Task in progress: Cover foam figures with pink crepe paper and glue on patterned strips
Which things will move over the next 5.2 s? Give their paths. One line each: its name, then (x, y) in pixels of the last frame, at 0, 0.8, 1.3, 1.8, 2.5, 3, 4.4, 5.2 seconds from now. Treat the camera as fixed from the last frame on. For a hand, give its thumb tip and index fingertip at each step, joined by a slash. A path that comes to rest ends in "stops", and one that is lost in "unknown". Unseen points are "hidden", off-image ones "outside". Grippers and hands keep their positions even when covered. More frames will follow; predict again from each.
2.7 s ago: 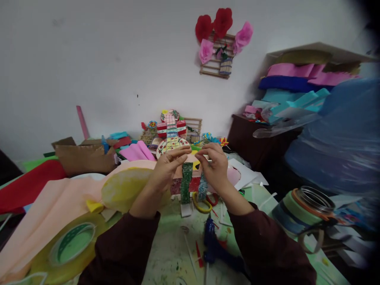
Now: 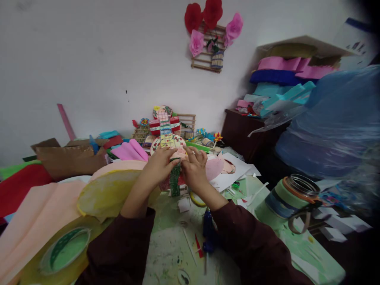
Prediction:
left hand: (179, 159)/(179, 150) (178, 159)/(177, 149) (175, 160)/(182, 154) (176, 160)/(182, 150) (176, 161)/(181, 156) (173, 160)/(183, 153) (175, 163)/(183, 157) (172, 158)/(179, 149)
right hand: (182, 164)/(181, 165) (183, 167)/(180, 163) (180, 173)/(179, 169) (183, 173)/(179, 167) (182, 172)/(180, 171) (181, 176)/(179, 170) (180, 180)/(176, 170) (181, 175)/(180, 174)

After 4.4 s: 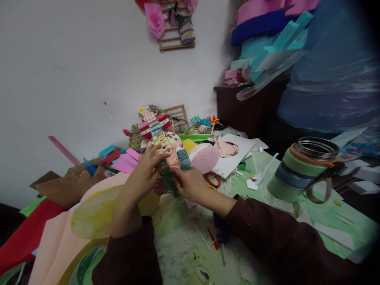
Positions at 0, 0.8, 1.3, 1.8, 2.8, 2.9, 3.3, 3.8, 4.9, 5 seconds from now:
guitar-shaped foam figure with pink crepe paper: (166, 179) (165, 181) (161, 185) (164, 185) (163, 187) (161, 187) (162, 188) (162, 189) (159, 184) (159, 186)
left hand: (163, 164)/(171, 155) (157, 161)/(163, 148) (148, 158)/(152, 155) (113, 159)/(124, 154) (170, 174)/(164, 148) (168, 176)/(164, 148) (164, 181)/(157, 150) (167, 181)/(168, 167) (160, 173)/(152, 148) (159, 175)/(151, 149)
right hand: (176, 179)/(170, 170) (177, 173)/(176, 172) (177, 174)/(177, 173) (173, 178)/(176, 177) (174, 187)/(174, 183) (175, 187)/(172, 180) (177, 191)/(172, 181) (177, 191)/(171, 181) (174, 184)/(168, 174) (179, 186)/(175, 177)

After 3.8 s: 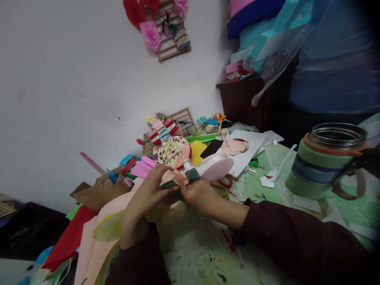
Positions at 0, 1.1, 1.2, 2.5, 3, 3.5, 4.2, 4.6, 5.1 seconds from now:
guitar-shaped foam figure with pink crepe paper: (172, 192) (169, 188) (169, 189) (163, 133) (188, 164) (202, 158) (237, 155) (239, 157) (247, 160)
blue hot glue gun: (238, 237) (238, 237) (238, 237) (246, 215) (240, 221) (222, 236) (247, 208) (246, 205) (259, 207)
left hand: (176, 184)/(175, 171) (168, 178)/(159, 155) (167, 179)/(158, 155) (130, 139)/(118, 128) (150, 165)/(146, 152) (165, 155)/(164, 143) (184, 147)/(191, 134) (184, 148)/(193, 136) (191, 152)/(195, 137)
right hand: (186, 193)/(180, 184) (183, 187)/(177, 178) (188, 188)/(183, 180) (256, 222)/(247, 214) unknown

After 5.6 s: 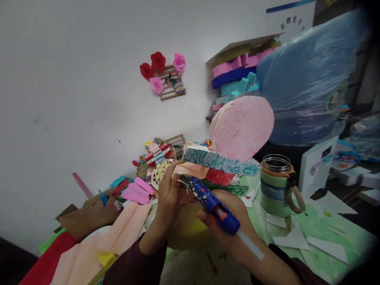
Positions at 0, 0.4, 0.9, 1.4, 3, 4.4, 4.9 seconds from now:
guitar-shaped foam figure with pink crepe paper: (215, 180) (215, 180) (213, 179) (211, 178) (197, 184) stops
blue hot glue gun: (213, 206) (213, 206) (215, 204) (219, 204) hidden (244, 182) (244, 182)
left hand: (177, 173)/(182, 162) (178, 173)/(182, 162) (175, 172)/(179, 162) (174, 171)/(179, 163) (157, 179)/(164, 167) (162, 185)/(156, 173) (161, 186)/(159, 177)
right hand: (199, 209)/(211, 218) (197, 209)/(209, 219) (200, 207)/(213, 219) (205, 205)/(220, 220) unknown

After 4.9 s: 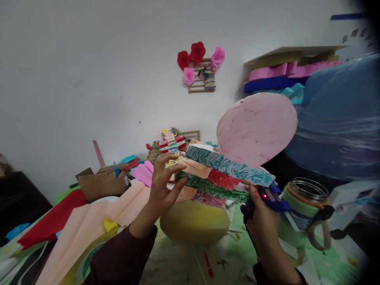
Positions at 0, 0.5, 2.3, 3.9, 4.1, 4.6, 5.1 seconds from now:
guitar-shaped foam figure with pink crepe paper: (216, 188) (216, 188) (215, 190) (216, 188) (218, 189) (215, 180) (228, 184)
left hand: (184, 177)/(185, 168) (183, 177)/(189, 169) (187, 187)/(195, 176) (199, 195)/(209, 170) (207, 201)/(215, 173) (215, 212)/(224, 190) (180, 185)/(176, 172)

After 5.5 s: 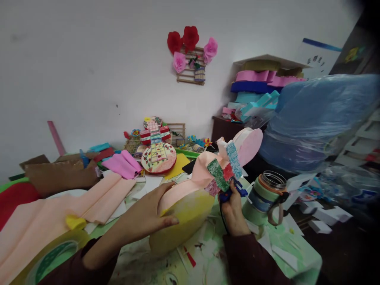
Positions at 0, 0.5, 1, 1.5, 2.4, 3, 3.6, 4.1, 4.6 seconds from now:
guitar-shaped foam figure with pink crepe paper: (208, 178) (187, 166) (147, 191) (140, 203) (137, 203) (130, 206) (130, 208) (130, 205) (129, 204)
blue hot glue gun: (234, 189) (230, 185) (222, 181) (214, 231) hidden hidden hidden hidden hidden
left hand: (179, 219)/(176, 184) (155, 208)/(152, 180) (110, 245)/(128, 221) (103, 259)/(119, 235) (105, 260)/(122, 237) (87, 268)/(110, 243) (124, 267)/(126, 240) (151, 231)/(144, 219) (148, 226)/(143, 212)
right hand: (230, 178)/(230, 180) (222, 180)/(221, 182) (212, 186)/(220, 189) (226, 238)/(220, 232) (156, 201)/(164, 206) (168, 197)/(163, 197) (155, 216)/(153, 220) (159, 208)/(154, 212) (154, 207)/(146, 206)

